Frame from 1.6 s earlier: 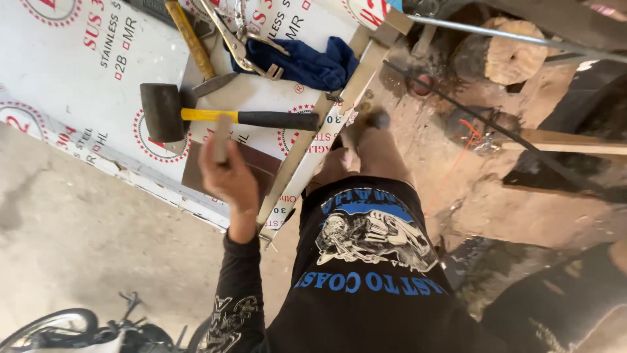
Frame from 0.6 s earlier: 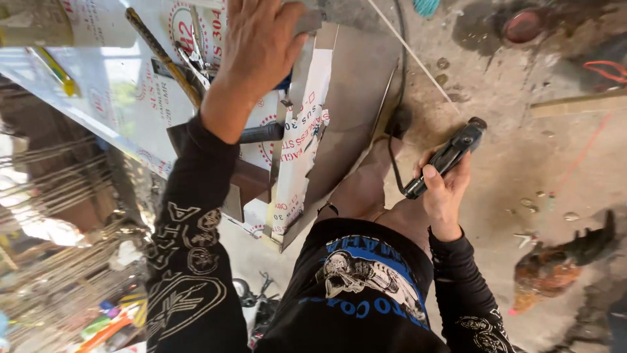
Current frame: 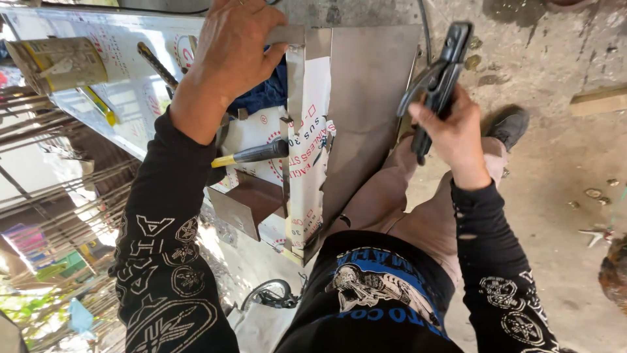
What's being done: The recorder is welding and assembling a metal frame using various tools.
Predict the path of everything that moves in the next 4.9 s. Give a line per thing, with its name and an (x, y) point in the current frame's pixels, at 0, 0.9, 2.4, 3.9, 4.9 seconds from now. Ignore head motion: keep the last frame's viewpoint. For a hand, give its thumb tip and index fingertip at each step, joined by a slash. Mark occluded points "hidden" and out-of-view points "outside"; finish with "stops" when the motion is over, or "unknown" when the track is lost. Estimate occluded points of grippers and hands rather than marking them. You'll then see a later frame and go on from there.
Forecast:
black electrode holder with welding rod: (443, 83) outside (331, 7) outside (322, 11)
right hand: (411, 110)/(431, 93) (306, 54)/(318, 6) (301, 69)/(304, 27) (304, 32)/(305, 28) (312, 52)/(315, 36)

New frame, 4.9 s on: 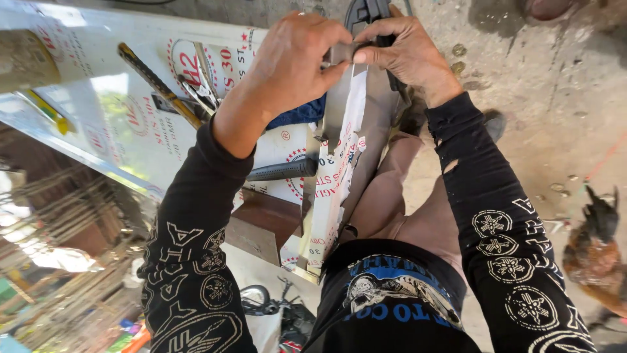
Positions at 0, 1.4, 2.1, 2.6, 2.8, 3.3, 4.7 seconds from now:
black electrode holder with welding rod: (370, 22) (430, 17) (484, 149) (459, 230) (452, 227) stops
right hand: (355, 65)/(358, 47) (353, 69)/outside (458, 172)/(489, 138) (446, 257)/(450, 225) (439, 252)/(443, 227) (442, 249)/(441, 225) (441, 249)/(440, 220)

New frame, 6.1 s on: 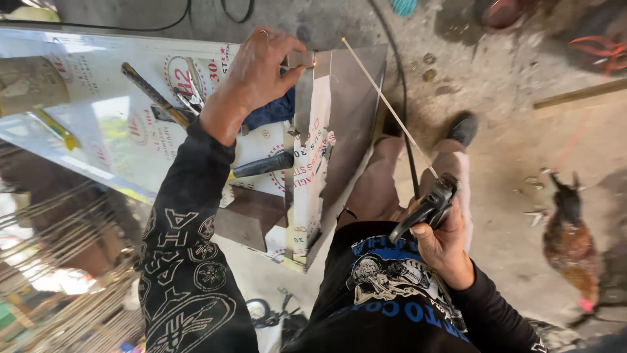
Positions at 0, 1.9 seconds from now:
small flat metal piece: (300, 60) (277, 67)
left hand: (302, 69)/(301, 51) (290, 73)/(270, 53)
right hand: (415, 230)/(425, 200) outside

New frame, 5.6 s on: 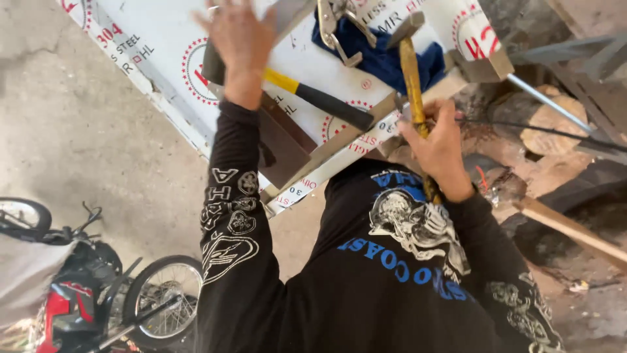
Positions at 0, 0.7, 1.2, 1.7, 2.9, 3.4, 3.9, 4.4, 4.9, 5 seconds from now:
steel hammer with worn yellow handle: (415, 98) (493, 134) (576, 185) (604, 164) (557, 190) (563, 184) (535, 107) (513, 91) stops
steel try square with black handle: (286, 16) (291, 14) outside hidden (423, 70) (424, 67) (423, 71) (417, 71) stops
left hand: (273, 9)/outside outside outside unknown
right hand: (397, 126)/(420, 108) (474, 172)/(517, 145) (519, 209)/(565, 196) (557, 189)/(599, 165) (546, 218)/(572, 185) (558, 219)/(576, 182) (568, 136)/(576, 114) (549, 115)/(565, 84) (554, 113)/(569, 81) (554, 113)/(567, 83)

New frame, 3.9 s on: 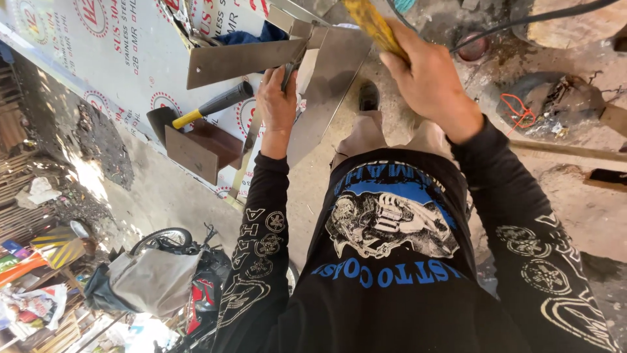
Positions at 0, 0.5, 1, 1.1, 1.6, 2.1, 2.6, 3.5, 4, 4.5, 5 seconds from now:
steel hammer with worn yellow handle: (384, 34) (363, 26) (360, 24) (360, 24) (366, 24) (357, 30) (355, 26) (354, 27) (359, 25) (353, 34) (361, 25)
right hand: (383, 60)/(385, 32) (362, 46)/(363, 7) (362, 42)/(360, 4) (362, 43)/(362, 6) (362, 43)/(364, 6) (362, 49)/(362, 13) (362, 43)/(363, 7) (360, 46)/(361, 9) (359, 46)/(361, 11) (356, 51)/(361, 14) (361, 49)/(367, 13)

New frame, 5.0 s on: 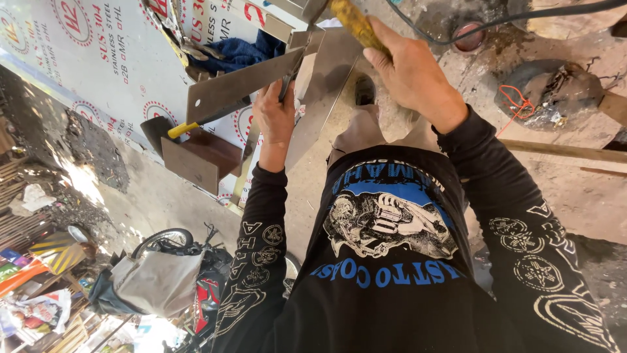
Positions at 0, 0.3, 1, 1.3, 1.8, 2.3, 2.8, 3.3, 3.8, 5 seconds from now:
steel hammer with worn yellow handle: (364, 32) (360, 35) (353, 40) (355, 37) (359, 35) (357, 38) (362, 41) (365, 76) (356, 83) (403, 110)
steel try square with black handle: (258, 76) (257, 77) (257, 76) (258, 74) (258, 81) (260, 75) (258, 67) (175, 78) (182, 74) (194, 70)
left hand: (293, 84)/(284, 76) (293, 83)/(284, 76) (294, 81)/(285, 72) (294, 82)/(285, 72) (294, 86)/(284, 77) (295, 82)/(285, 74) (293, 80)/(285, 77) (236, 95)/(232, 93) (240, 96)/(229, 90) (249, 103)/(229, 98)
right hand: (365, 57)/(371, 19) (364, 54)/(369, 17) (357, 61)/(360, 22) (360, 58)/(364, 20) (362, 57)/(367, 18) (359, 59)/(364, 20) (363, 61)/(369, 29) (354, 84)/(367, 79) (342, 86)/(354, 84) (394, 112)/(401, 111)

